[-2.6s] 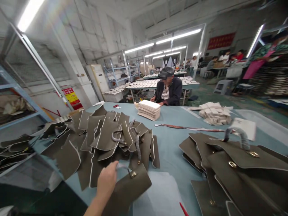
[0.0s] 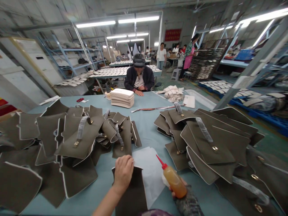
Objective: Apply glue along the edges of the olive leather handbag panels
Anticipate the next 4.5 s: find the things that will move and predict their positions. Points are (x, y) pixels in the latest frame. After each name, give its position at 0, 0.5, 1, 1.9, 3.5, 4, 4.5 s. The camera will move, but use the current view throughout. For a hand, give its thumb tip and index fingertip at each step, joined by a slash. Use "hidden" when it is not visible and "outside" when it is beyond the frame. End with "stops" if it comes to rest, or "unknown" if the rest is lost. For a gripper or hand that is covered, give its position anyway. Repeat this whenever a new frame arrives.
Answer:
glue bottle with red nozzle: (174, 181) (172, 183) (170, 185) (153, 171) (149, 193) (148, 200) (166, 192)
olive leather handbag panel: (130, 192) (128, 179) (126, 178) (124, 178) (124, 174) stops
left hand: (131, 161)/(132, 158) (118, 165)/(118, 166) (128, 159)/(133, 153) (132, 170)/(134, 171) (133, 170)/(135, 171) stops

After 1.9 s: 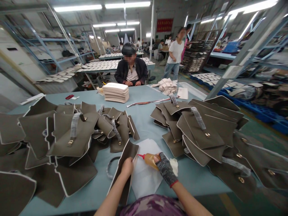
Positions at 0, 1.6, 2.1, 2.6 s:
glue bottle with red nozzle: (152, 161) (150, 182) (149, 188) (165, 179)
right hand: (155, 156)/(156, 158) (152, 174)/(154, 175) (151, 179)/(153, 179) (168, 170)/(164, 173)

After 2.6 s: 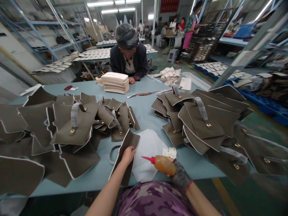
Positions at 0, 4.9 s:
glue bottle with red nozzle: (164, 165) (166, 143)
olive leather handbag panel: (125, 155) (129, 122)
olive leather handbag panel: (204, 120) (138, 149)
left hand: (134, 150)/(135, 152) (146, 143)/(149, 138)
right hand: (167, 158)/(162, 160) (170, 142)/(170, 142)

